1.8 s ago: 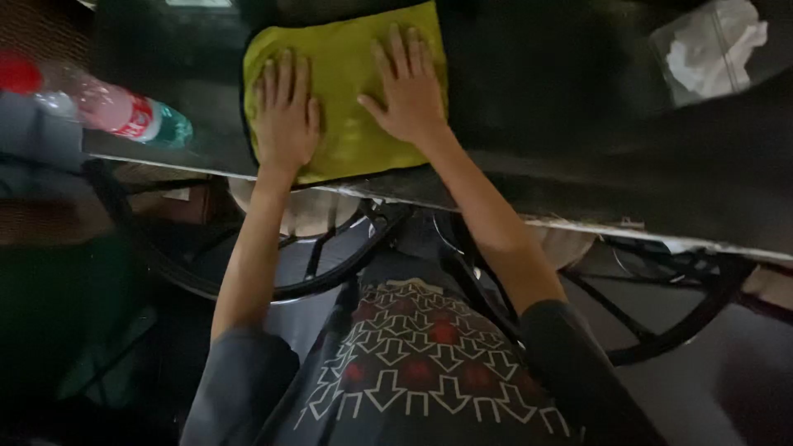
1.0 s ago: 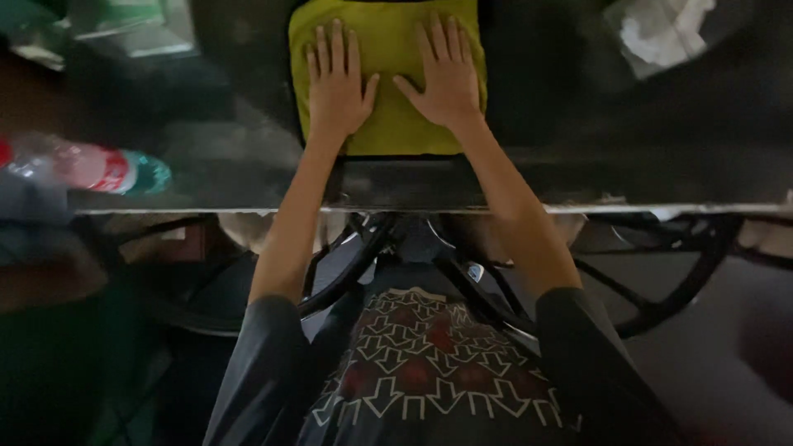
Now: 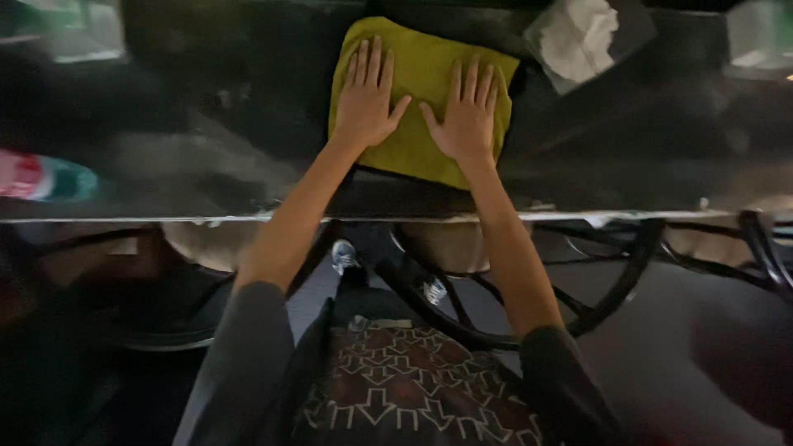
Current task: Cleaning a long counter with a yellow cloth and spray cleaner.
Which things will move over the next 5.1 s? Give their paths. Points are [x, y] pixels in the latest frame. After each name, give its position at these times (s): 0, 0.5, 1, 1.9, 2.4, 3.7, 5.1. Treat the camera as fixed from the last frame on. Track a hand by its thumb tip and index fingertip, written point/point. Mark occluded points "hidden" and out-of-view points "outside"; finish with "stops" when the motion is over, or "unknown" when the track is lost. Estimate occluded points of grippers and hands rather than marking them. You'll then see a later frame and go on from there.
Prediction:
yellow cloth with black trim: [421, 103] [262, 128] [215, 126] [400, 102] [424, 101] [395, 79] [267, 89]
left hand: [413, 96]/[390, 49] [248, 134]/[206, 99] [196, 124]/[147, 90] [385, 99]/[363, 53] [409, 99]/[395, 47] [375, 74]/[352, 32] [251, 96]/[206, 62]
right hand: [419, 103]/[458, 60] [267, 127]/[278, 73] [221, 124]/[228, 75] [413, 100]/[438, 61] [438, 98]/[468, 66] [403, 63]/[432, 26] [273, 84]/[281, 39]

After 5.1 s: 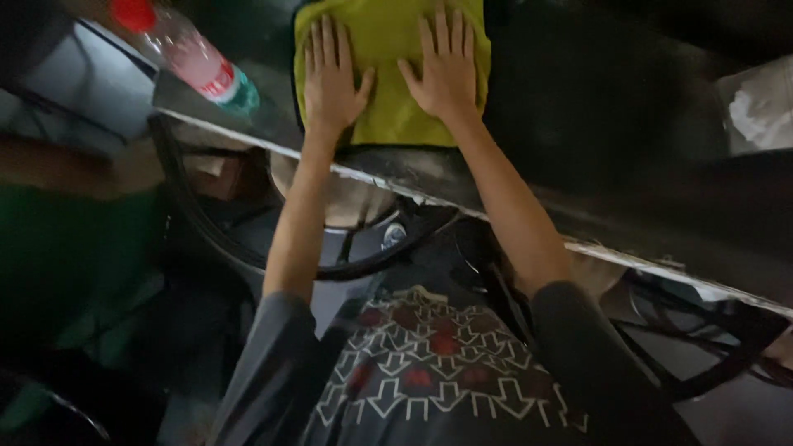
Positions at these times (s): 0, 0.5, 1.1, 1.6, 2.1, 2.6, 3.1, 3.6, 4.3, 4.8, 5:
yellow cloth with black trim: [392, 68] [434, 112] [563, 143] [566, 160] [605, 124] [576, 119] [434, 89] [434, 95] [574, 169] [581, 146] [583, 136]
left hand: [373, 71]/[342, 28] [419, 112]/[399, 65] [547, 139]/[541, 89] [556, 157]/[556, 106] [594, 124]/[594, 70] [561, 111]/[560, 58] [417, 88]/[394, 40] [420, 93]/[406, 49] [561, 156]/[577, 114] [569, 133]/[583, 93] [569, 130]/[583, 91]
right hand: [400, 64]/[422, 19] [445, 105]/[474, 67] [578, 138]/[616, 103] [575, 163]/[617, 132] [613, 123]/[658, 94] [593, 113]/[637, 84] [448, 80]/[476, 38] [448, 99]/[470, 53] [589, 166]/[634, 135] [597, 140]/[640, 112] [596, 137]/[640, 107]

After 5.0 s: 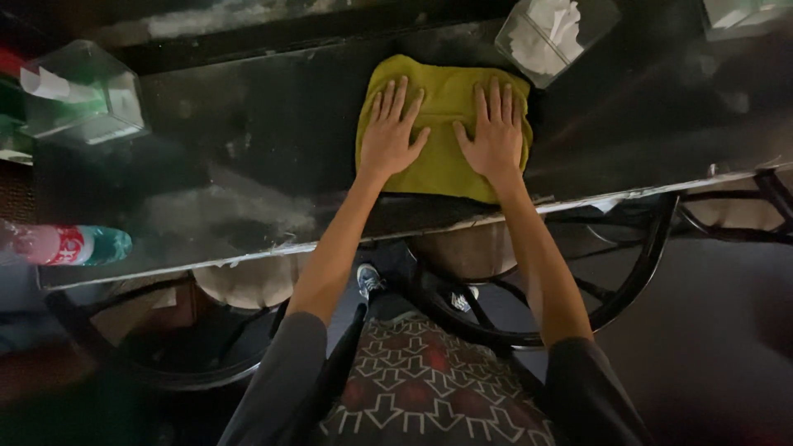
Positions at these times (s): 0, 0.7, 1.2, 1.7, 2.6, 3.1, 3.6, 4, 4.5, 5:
yellow cloth with black trim: [444, 130] [441, 131] [390, 170] [313, 164] [363, 155] [422, 159] [441, 142] [447, 137] [411, 135] [350, 169]
left hand: [429, 130]/[423, 94] [423, 130]/[417, 92] [371, 173]/[356, 132] [296, 169]/[265, 132] [350, 153]/[331, 113] [410, 153]/[396, 110] [426, 136]/[416, 96] [431, 139]/[426, 99] [392, 132]/[379, 92] [335, 173]/[301, 140]
right hand: [453, 127]/[478, 89] [444, 123]/[474, 88] [397, 162]/[419, 117] [321, 156]/[331, 110] [378, 147]/[391, 106] [438, 154]/[456, 114] [452, 136]/[477, 101] [455, 130]/[484, 96] [422, 128]/[448, 94] [358, 155]/[367, 112]

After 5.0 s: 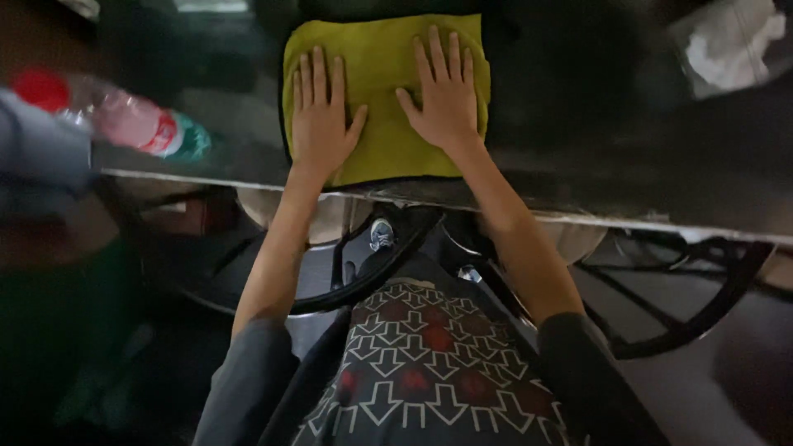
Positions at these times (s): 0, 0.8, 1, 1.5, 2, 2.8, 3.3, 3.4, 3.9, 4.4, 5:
yellow cloth with black trim: [385, 100] [390, 70] [421, 80] [491, 102] [508, 84] [523, 89] [527, 98] [528, 99] [532, 108] [534, 94] [529, 99]
left hand: [368, 101]/[339, 56] [374, 66]/[350, 18] [407, 74]/[391, 24] [475, 96]/[474, 46] [492, 79]/[491, 32] [487, 84]/[489, 61] [516, 174]/[521, 165] [513, 180]/[517, 169] [398, 163]/[396, 149] [559, 181]/[562, 150] [497, 107]/[501, 61]
right hand: [396, 87]/[415, 38] [407, 62]/[427, 18] [440, 78]/[463, 36] [511, 98]/[543, 61] [526, 82]/[558, 50] [541, 81]/[574, 50] unknown

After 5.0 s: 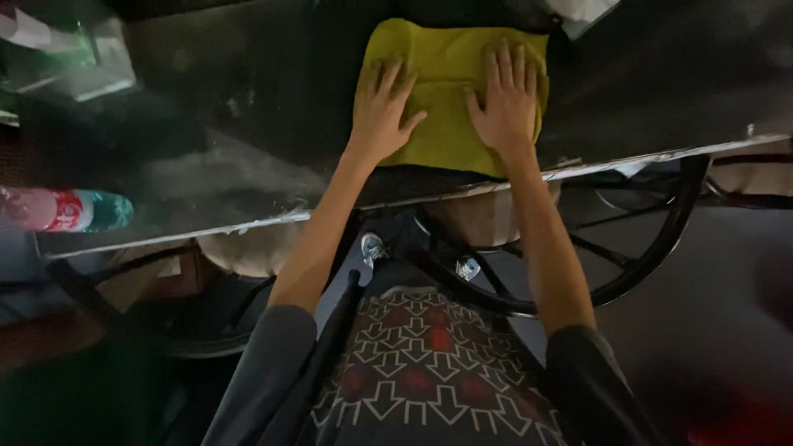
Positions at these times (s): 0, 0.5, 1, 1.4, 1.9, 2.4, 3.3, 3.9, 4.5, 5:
yellow cloth with black trim: [452, 98] [433, 88] [357, 92] [309, 100] [371, 68] [441, 88] [440, 67] [390, 103] [353, 111] [321, 104]
left hand: [425, 111]/[417, 68] [416, 90]/[406, 48] [337, 99]/[321, 59] [292, 109]/[266, 67] [358, 74]/[332, 27] [426, 91]/[418, 41] [421, 68]/[418, 23] [372, 121]/[355, 74] [334, 128]/[308, 79] [313, 123]/[273, 82]
right hand: [467, 88]/[491, 48] [444, 84]/[468, 40] [369, 79]/[385, 36] [319, 96]/[329, 49] [385, 57]/[401, 13] [457, 87]/[483, 49] [455, 59]/[487, 25] [403, 103]/[421, 57] [367, 113]/[378, 61] [327, 113]/[328, 56]

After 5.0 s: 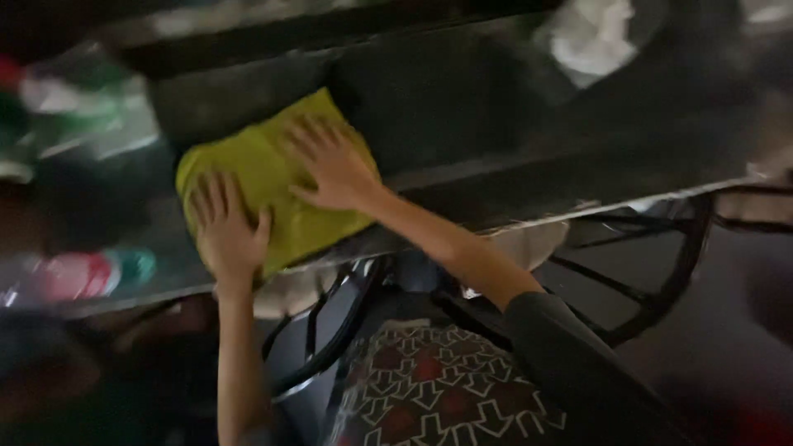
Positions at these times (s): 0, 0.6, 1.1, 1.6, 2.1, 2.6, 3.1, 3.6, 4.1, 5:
yellow cloth with black trim: [278, 183] [259, 169] [330, 133] [405, 125] [447, 147] [497, 152] [480, 160] [429, 150] [420, 162] [394, 174]
left hand: [269, 206]/[227, 171] [244, 182]/[202, 155] [321, 135]/[281, 104] [394, 129]/[375, 89] [437, 146]/[429, 104] [484, 156]/[484, 111] [470, 169]/[467, 119] [414, 158]/[400, 112] [406, 172]/[384, 129] [380, 187]/[353, 147]
right hand: [287, 189]/[279, 137] [262, 154]/[257, 109] [337, 124]/[340, 79] [416, 118]/[429, 77] [462, 149]/[483, 108] [508, 155]/[540, 114] [490, 168]/[518, 121] [442, 151]/[467, 102] [431, 161]/[446, 114] [403, 167]/[412, 120]

